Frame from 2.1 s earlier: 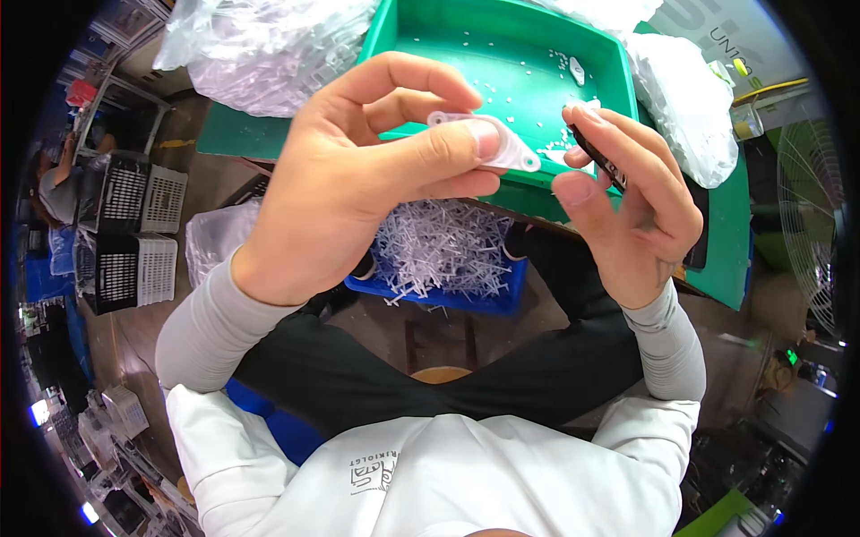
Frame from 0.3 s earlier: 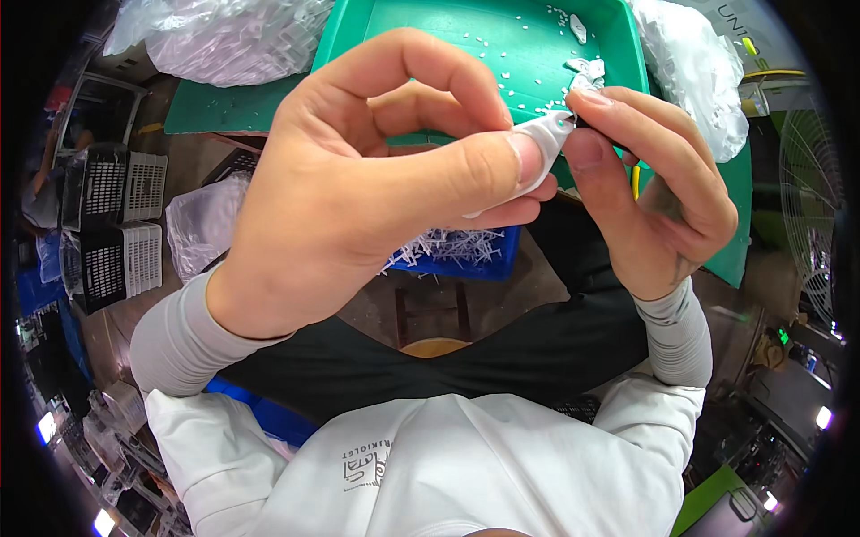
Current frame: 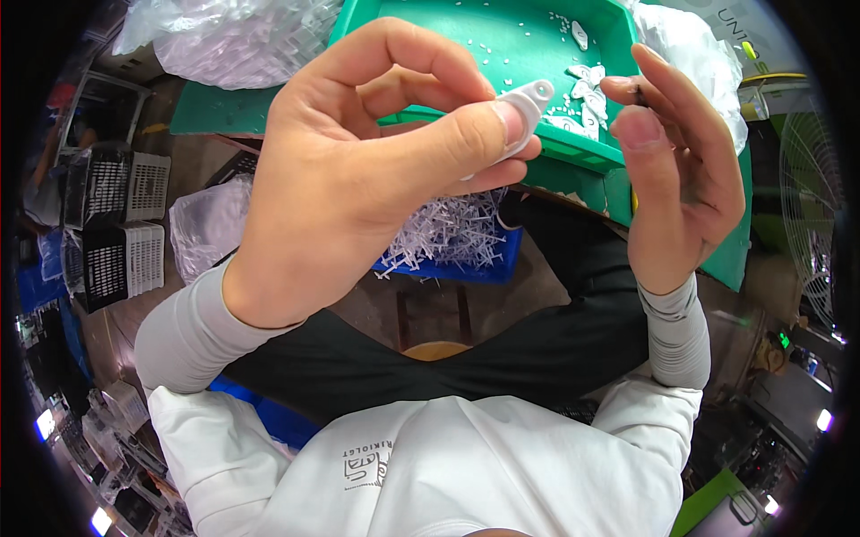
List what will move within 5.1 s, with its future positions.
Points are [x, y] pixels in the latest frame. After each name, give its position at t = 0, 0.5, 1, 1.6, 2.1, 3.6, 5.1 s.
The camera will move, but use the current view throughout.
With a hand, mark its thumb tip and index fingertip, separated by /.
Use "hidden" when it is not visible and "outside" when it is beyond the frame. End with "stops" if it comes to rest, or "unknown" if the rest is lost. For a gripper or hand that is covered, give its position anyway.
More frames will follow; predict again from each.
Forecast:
black trimming knife: [641, 97] [535, 201] [420, 225] [588, 94] [614, 145] [590, 163] [598, 160]
white diamond-shaped plastic part: [508, 124] [459, 14] hidden hidden hidden hidden hidden
white diamond-shaped plastic part: hidden hidden hidden [556, 178] [503, 169] [517, 151] [533, 174]
left hand: [501, 119]/[483, 88] [443, 25]/[433, 2] [575, 39]/[568, 29] [545, 167]/[546, 118] [511, 153]/[516, 149] [504, 140]/[497, 97] [524, 173]/[501, 141]
right hand: [616, 124]/[633, 60] [501, 212]/[497, 190] [462, 239]/[443, 215] [584, 110]/[591, 60] [583, 160]/[596, 109] [574, 185]/[592, 146] [580, 175]/[591, 131]

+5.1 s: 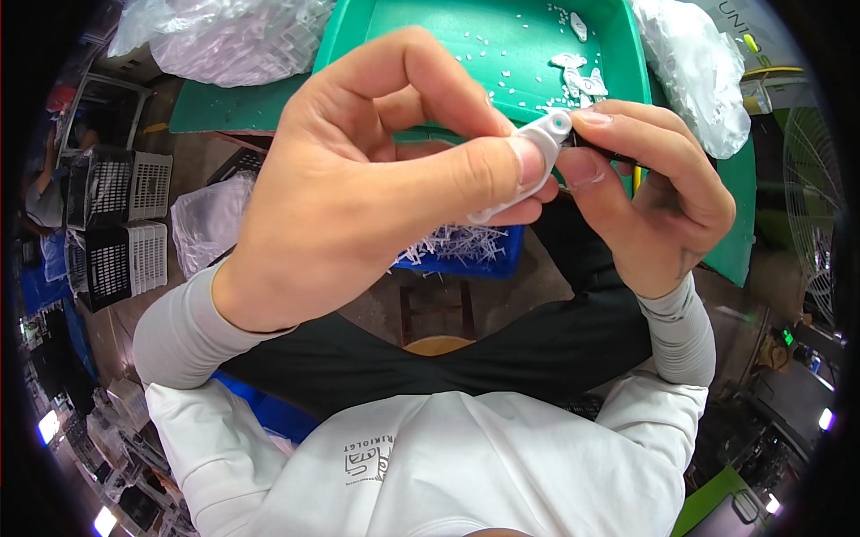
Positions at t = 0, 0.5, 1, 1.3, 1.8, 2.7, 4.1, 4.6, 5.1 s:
black trimming knife: [597, 148] [594, 206] [594, 209] [594, 210] [603, 122] [602, 130] [589, 141] [581, 130] hidden
white diamond-shaped plastic part: [527, 161] outside hidden hidden hidden hidden hidden hidden hidden
white diamond-shaped plastic part: [578, 26] [578, 26] [578, 26] [546, 24] [545, 101] [513, 110] [538, 149] [539, 148] [500, 81]
left hand: [517, 160]/[494, 127] outside [558, 6]/[583, 13] [532, 25]/[549, 13] [497, 87]/[517, 50] [482, 100]/[499, 71] [504, 139]/[514, 95] [512, 149]/[507, 106] [481, 104]/[479, 71]
right hand: [579, 164]/[588, 118] [515, 188]/[509, 158] [449, 281]/[461, 248] [526, 177]/[521, 143] [565, 132]/[587, 72] [571, 158]/[578, 89] [587, 155]/[600, 119] [571, 149]/[577, 107] [575, 152]/[566, 110]

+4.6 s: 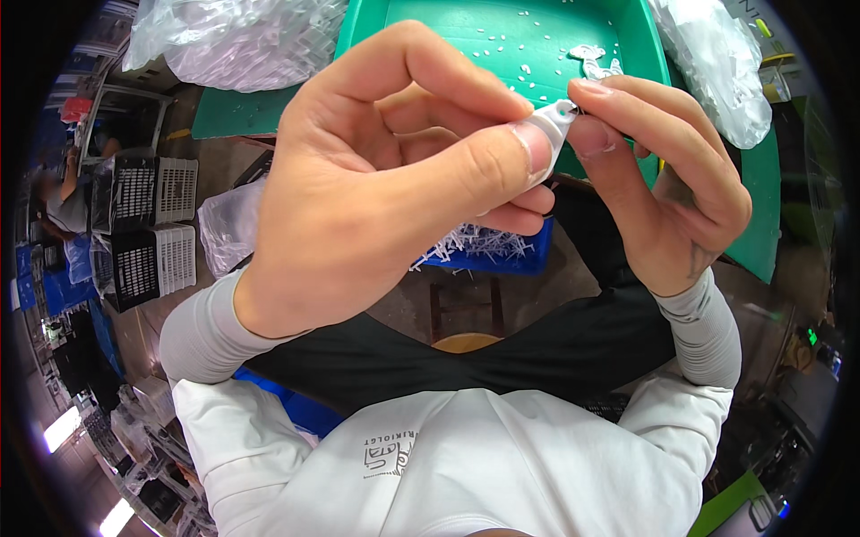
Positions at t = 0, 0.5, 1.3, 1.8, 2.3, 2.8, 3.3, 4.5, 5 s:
black trimming knife: [591, 118] hidden hidden [583, 122] [622, 106] [603, 135] [595, 134] [594, 133] [588, 128]
white diamond-shaped plastic part: [543, 137] [502, 73] hidden hidden hidden hidden hidden hidden hidden
white diamond-shaped plastic part: hidden hidden hidden [504, 41] [482, 86] [509, 119] hidden [525, 145] [526, 149]
left hand: [518, 140]/[511, 97] [486, 97]/[482, 64] [589, 62]/[594, 46] [502, 32]/[518, 13] [451, 75]/[440, 47] [478, 115]/[479, 70] unknown
right hand: [584, 138]/[584, 94] [588, 141]/[575, 99] [494, 268]/[465, 253] [538, 121]/[511, 89] [589, 120]/[600, 59] [575, 153]/[585, 106] [581, 150]/[586, 109] [585, 146]/[580, 104] [582, 143]/[578, 102]

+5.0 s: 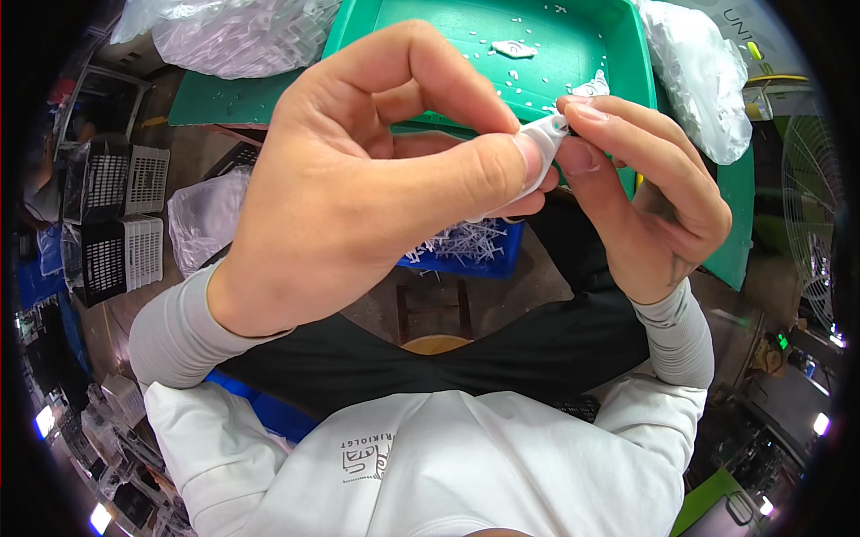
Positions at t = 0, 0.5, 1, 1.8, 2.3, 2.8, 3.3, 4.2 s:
black trimming knife: [586, 140] [621, 157] [447, 239] [601, 126] [594, 146] [591, 149] [591, 140] [594, 101]
white diamond-shaped plastic part: [532, 156] [499, 132] hidden hidden hidden hidden hidden hidden
white diamond-shaped plastic part: [513, 50] [513, 50] [513, 50] [493, 93] [521, 144] [526, 147] [534, 152] [504, 136]
left hand: [517, 156]/[502, 123] [469, 136]/[484, 111] outside [470, 72]/[483, 50] [485, 124]/[512, 88] [490, 130]/[518, 91] [501, 142]/[515, 106] [509, 120]/[503, 100]
right hand: [577, 153]/[582, 114] [542, 154]/[540, 119] [469, 249]/[448, 215] [553, 132]/[572, 78] [561, 166]/[584, 111] [567, 166]/[581, 117] [576, 155]/[582, 113] [580, 127]/[581, 79]

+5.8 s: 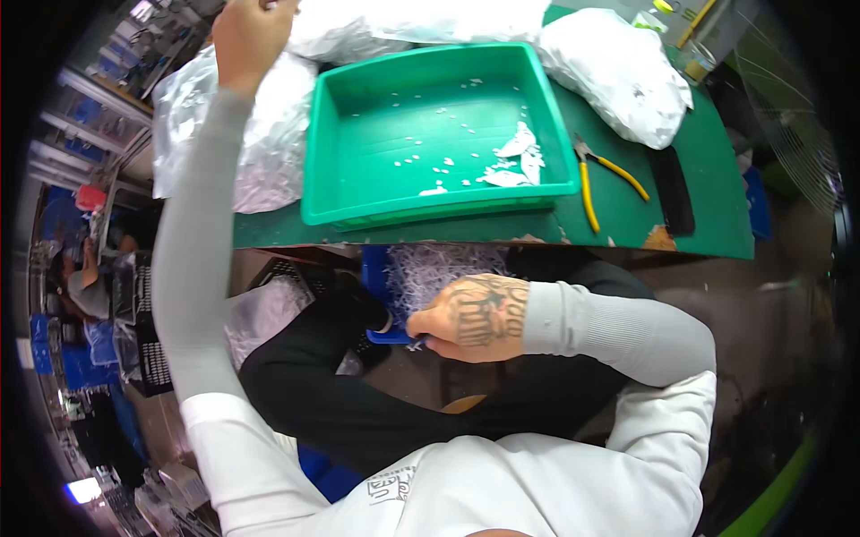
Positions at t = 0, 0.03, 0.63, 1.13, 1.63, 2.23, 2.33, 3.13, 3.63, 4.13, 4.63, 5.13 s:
black trimming knife: [421, 338] [416, 340] [437, 276] [467, 185] [454, 223] [490, 216] [494, 217] [463, 211] [451, 226] [450, 235] [451, 228] [452, 222]
white diamond-shaped plastic part: [515, 144] [515, 144] [456, 121] [384, 240] [408, 253] [415, 242] [409, 244] [404, 240] [411, 251] [411, 256] stops
left hand: [318, 8]/[311, 2] outside [474, 130]/[474, 120] [380, 226]/[384, 204] [393, 254]/[379, 215] [395, 253]/[355, 206] [395, 255]/[357, 218] [382, 240]/[393, 213] [390, 251]/[398, 222] stops
right hand: [441, 338]/[429, 323] [438, 338]/[425, 326] [426, 280]/[399, 260] [455, 200]/[448, 163] [458, 240]/[432, 212] [449, 249]/[436, 194] [445, 247]/[436, 195] [465, 231]/[437, 191] [457, 247]/[428, 215] [459, 249]/[431, 222] [464, 242]/[433, 214] [465, 238]/[435, 207]

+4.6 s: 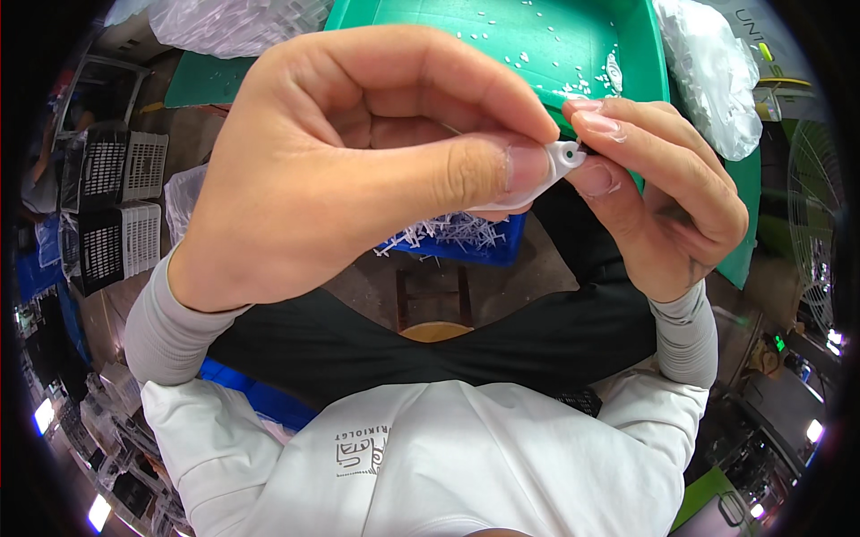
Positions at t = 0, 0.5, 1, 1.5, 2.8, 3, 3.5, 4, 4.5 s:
black trimming knife: [591, 149] [595, 141] [661, 166] [637, 122] [596, 145] [596, 147] [605, 147] [623, 134] [441, 234]
white diamond-shaped plastic part: [532, 176] [530, 172] [490, 146] [514, 122] [532, 162] [531, 159] [537, 172] [474, 98] hidden
left hand: [518, 164]/[530, 115] [513, 159]/[528, 107] [462, 140]/[501, 114] [466, 93]/[492, 67] [500, 128]/[527, 105] [502, 139]/[530, 114] [510, 155]/[523, 110] [461, 105]/[476, 66] outside
right hand: [588, 173]/[588, 121] [589, 168]/[593, 112] [568, 168]/[576, 88] [664, 147]/[633, 84] [588, 169]/[592, 127] [591, 170]/[593, 129] [598, 167]/[602, 123] [540, 161]/[546, 93] [451, 255]/[453, 230]

